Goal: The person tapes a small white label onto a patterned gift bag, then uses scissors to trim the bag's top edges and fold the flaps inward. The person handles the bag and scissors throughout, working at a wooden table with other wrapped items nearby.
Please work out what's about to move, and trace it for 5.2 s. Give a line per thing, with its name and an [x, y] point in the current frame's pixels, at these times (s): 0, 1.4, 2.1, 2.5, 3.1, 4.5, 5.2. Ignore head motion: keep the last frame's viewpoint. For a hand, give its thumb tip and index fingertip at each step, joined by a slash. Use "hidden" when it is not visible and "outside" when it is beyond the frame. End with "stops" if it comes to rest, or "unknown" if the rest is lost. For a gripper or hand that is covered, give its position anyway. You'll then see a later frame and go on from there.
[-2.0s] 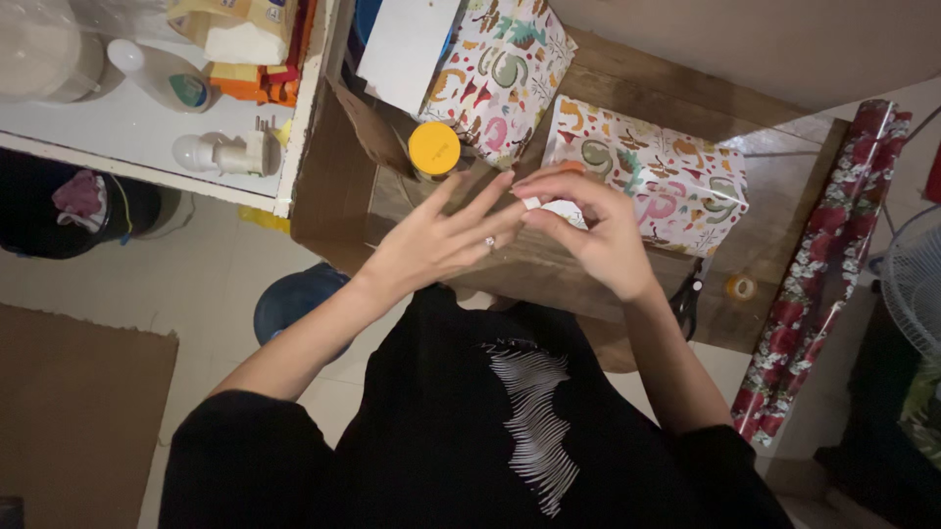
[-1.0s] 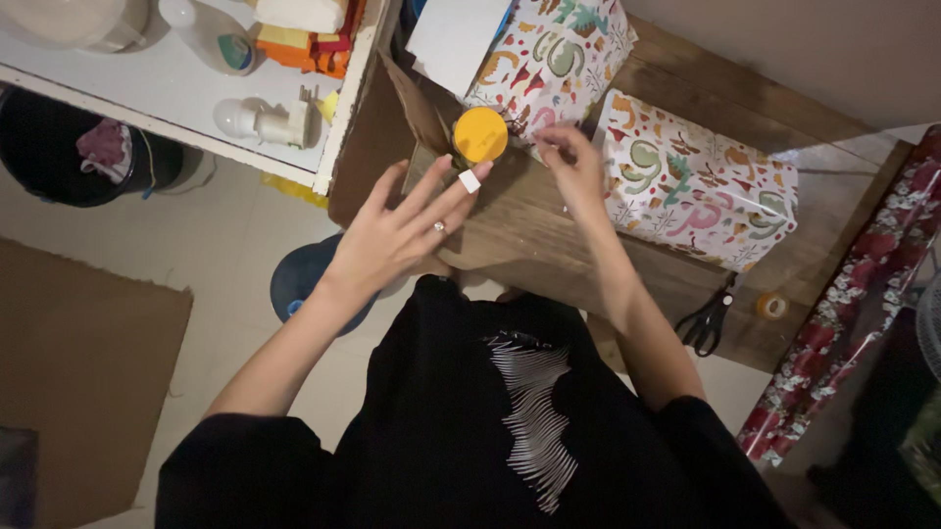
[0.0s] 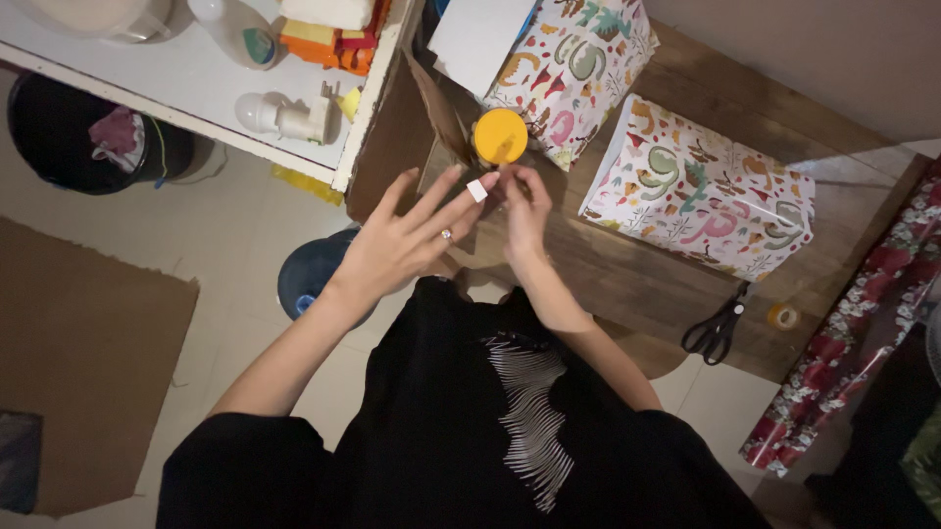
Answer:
small white piece of double-sided tape: [476, 191] [526, 205] [530, 209] [551, 207] [591, 203] [647, 216] [643, 217]
left hand: [442, 237]/[476, 199] [471, 250]/[497, 217] [474, 241]/[503, 222] [479, 240]/[504, 207] [594, 215]/[590, 195] [623, 236]/[637, 219] [627, 232]/[636, 218]
right hand: [508, 177]/[506, 169] [557, 213]/[544, 214] [562, 221]/[591, 155] [600, 199]/[620, 150] [655, 205]/[666, 158] [666, 234]/[710, 203] [658, 233]/[700, 204]

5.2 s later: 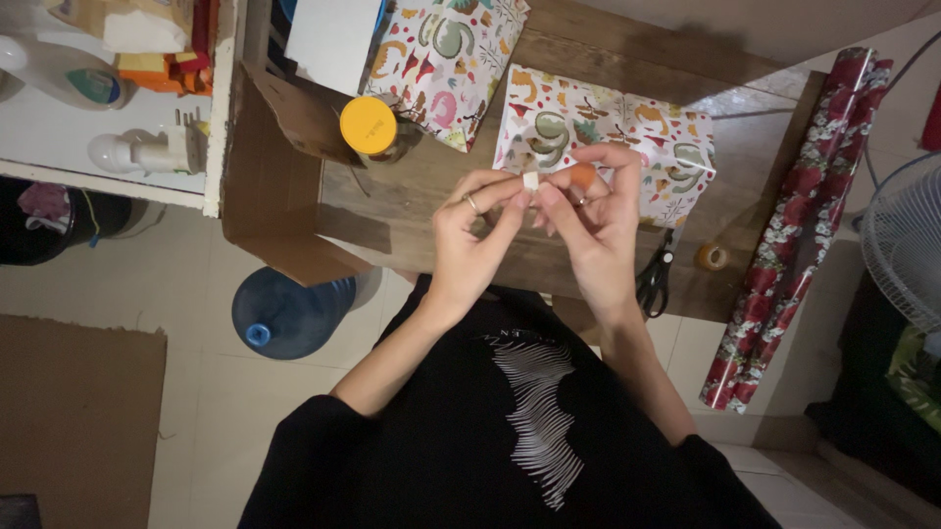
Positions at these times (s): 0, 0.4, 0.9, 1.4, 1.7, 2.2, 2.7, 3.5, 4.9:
small white piece of double-sided tape: [531, 181] [529, 183] [529, 184] [522, 189] [523, 193] [518, 182] [512, 186] stops
left hand: [521, 199]/[525, 183] [520, 200]/[524, 183] [518, 203]/[524, 183] [513, 204]/[516, 187] [512, 208]/[512, 190] [503, 207]/[513, 183] [501, 203]/[507, 188] [496, 206]/[502, 188] [499, 195]/[501, 187]
right hand: [549, 194]/[581, 155] [541, 195]/[577, 156] [535, 196]/[569, 158] [535, 197]/[570, 164] [568, 185]/[595, 147] [537, 194]/[580, 156] [526, 198]/[564, 161] [515, 199]/[551, 167] [510, 198]/[544, 178]

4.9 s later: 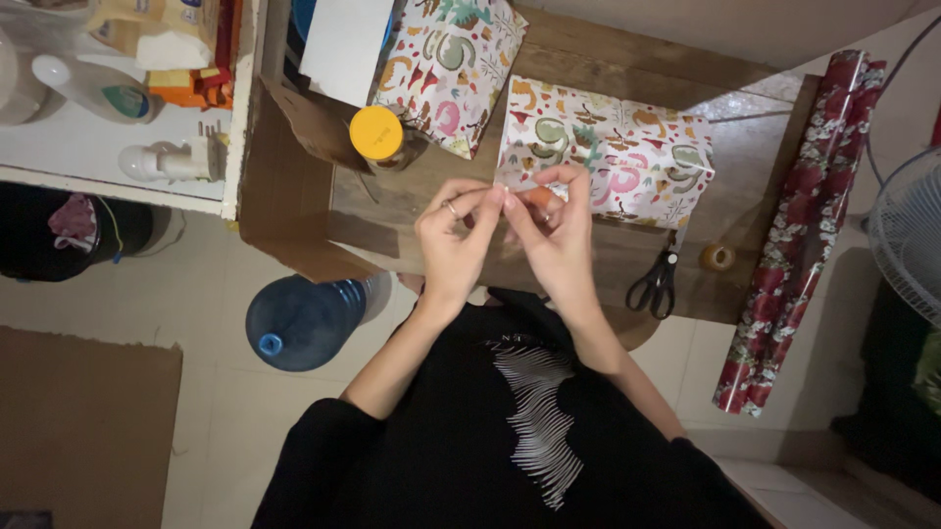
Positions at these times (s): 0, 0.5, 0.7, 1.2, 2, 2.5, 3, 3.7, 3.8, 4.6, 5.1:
small white piece of double-sided tape: [504, 191] [501, 200] [500, 198] [509, 197] [542, 174] [536, 183] [534, 186] [531, 192] [532, 193] [544, 202] [529, 174]
left hand: [498, 197]/[499, 190] [489, 201]/[495, 198] [491, 200]/[496, 194] [497, 201]/[502, 186] [466, 222]/[448, 216] [474, 205]/[473, 187] [484, 222]/[508, 186] [500, 256]/[521, 208] [501, 258]/[519, 213] [525, 292]/[564, 283] [488, 288]/[542, 281]
right hand: [509, 200]/[541, 180] [534, 195]/[548, 184] [527, 202]/[521, 185] [519, 211]/[521, 207] [559, 185]/[551, 187] [554, 189]/[545, 191] [556, 192]/[543, 190] [541, 203]/[543, 197] [542, 203]/[549, 197] [550, 210]/[544, 205] [603, 203]/[600, 188]

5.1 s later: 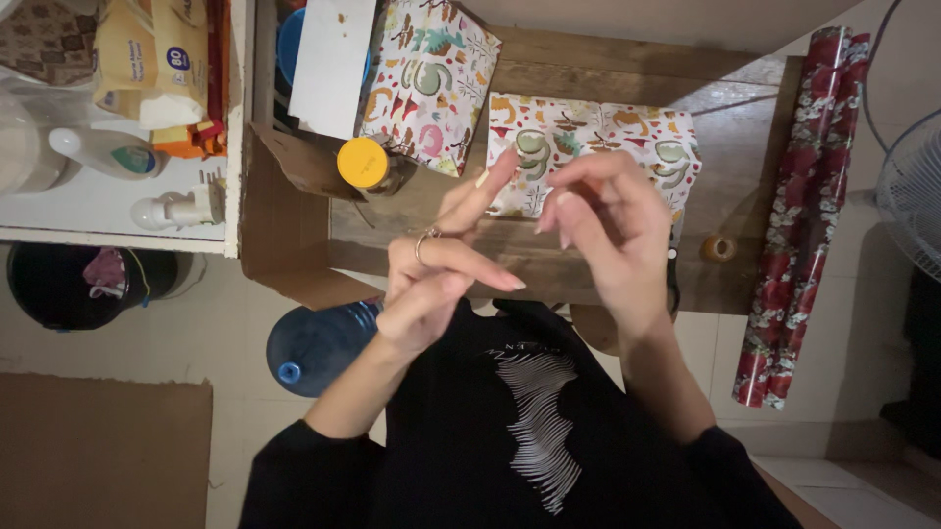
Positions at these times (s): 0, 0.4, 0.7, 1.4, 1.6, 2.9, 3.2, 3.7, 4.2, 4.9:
small white paper label: hidden hidden hidden hidden hidden [572, 210] [573, 211] [567, 190] [562, 203] [535, 207]
small white piece of double-sided tape: [482, 179] hidden hidden hidden hidden [511, 161] [520, 151] hidden hidden [562, 224]
left hand: [456, 292]/[508, 280] [473, 222]/[465, 152] [480, 211]/[459, 148] [473, 198]/[453, 144] [471, 198]/[458, 143] [490, 208]/[507, 142] [495, 213]/[501, 156] [461, 253]/[475, 128] [508, 282]/[483, 144] [521, 266]/[561, 242]
right hand: [565, 199]/[560, 186] [528, 214]/[527, 194] [516, 217]/[515, 196] [511, 210]/[510, 199] [521, 208]/[517, 197] [531, 191]/[535, 182] [529, 186]/[533, 178] [534, 174]/[566, 123] [521, 180]/[557, 128] [574, 227]/[568, 184]

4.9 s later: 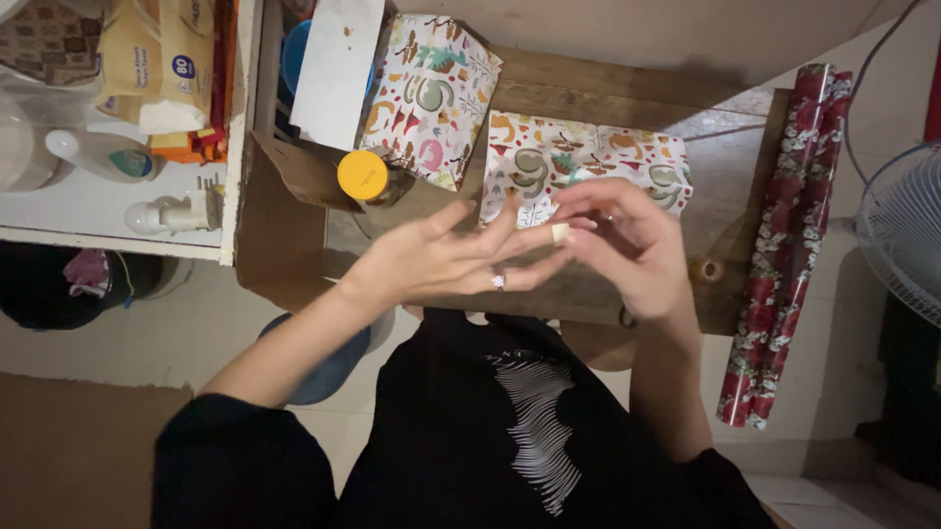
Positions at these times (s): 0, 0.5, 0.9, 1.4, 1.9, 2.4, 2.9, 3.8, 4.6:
small white paper label: [535, 215] [536, 214] [619, 191] hidden hidden hidden hidden hidden [647, 251]
small white piece of double-sided tape: [560, 232] [562, 236] [563, 238] [581, 226] [592, 218] hidden hidden [619, 218] [605, 226]
left hand: [519, 272]/[559, 250] [499, 251]/[550, 249] [507, 263]/[534, 232] [486, 221]/[520, 168] [559, 268]/[597, 226] [567, 282]/[596, 242] [563, 287]/[602, 259] [590, 251]/[626, 224] [585, 279]/[624, 247]
right hand: [573, 235]/[568, 193] [559, 228]/[575, 177] [572, 227]/[590, 178] [629, 216]/[651, 190] [612, 240]/[618, 219] [614, 229]/[612, 229] [611, 238]/[607, 229] [638, 239]/[637, 228] [635, 254]/[640, 247]

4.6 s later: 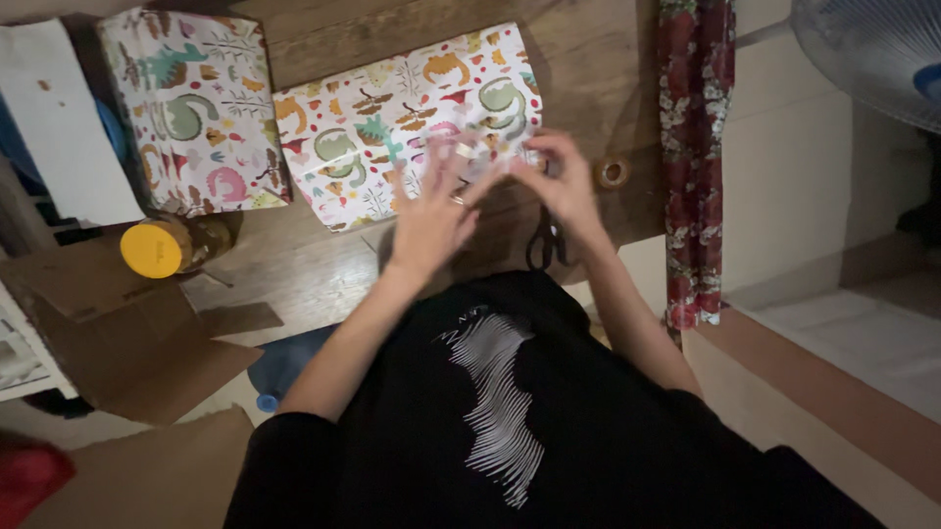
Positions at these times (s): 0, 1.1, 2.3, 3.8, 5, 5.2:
small white piece of double-sided tape: [465, 150] hidden hidden [317, 206] hidden hidden
small roll of yellowish clear tape: [612, 173] [556, 152] [231, 303] [418, 260] [401, 282] [398, 285]
left hand: [473, 217]/[492, 169] [470, 197]/[430, 143] [251, 293]/[270, 266] [431, 287]/[402, 251] [409, 251]/[403, 251] [399, 248]/[391, 239]
right hand: [515, 166]/[522, 152] [561, 178]/[571, 166] [290, 308]/[250, 267] [452, 243]/[447, 215] [430, 248]/[427, 212] [413, 252]/[416, 236]

